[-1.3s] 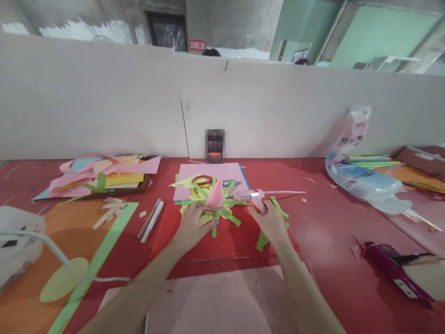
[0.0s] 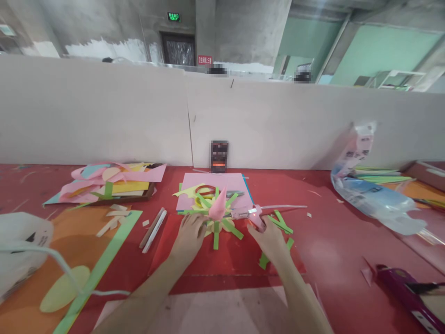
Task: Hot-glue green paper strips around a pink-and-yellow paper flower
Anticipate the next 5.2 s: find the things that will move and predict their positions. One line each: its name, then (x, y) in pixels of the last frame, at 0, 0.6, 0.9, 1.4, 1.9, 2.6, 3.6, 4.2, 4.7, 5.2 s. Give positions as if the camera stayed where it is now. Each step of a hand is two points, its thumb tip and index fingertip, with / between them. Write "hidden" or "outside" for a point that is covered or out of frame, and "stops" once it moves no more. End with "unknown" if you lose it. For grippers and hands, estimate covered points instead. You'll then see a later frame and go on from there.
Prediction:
left hand: (204, 225)/(211, 221) (203, 225)/(211, 222) (203, 225)/(212, 222) (202, 226)/(211, 222) (202, 227)/(213, 222) (199, 228)/(210, 225) (211, 230)/(219, 226) (204, 228)/(212, 225) stops

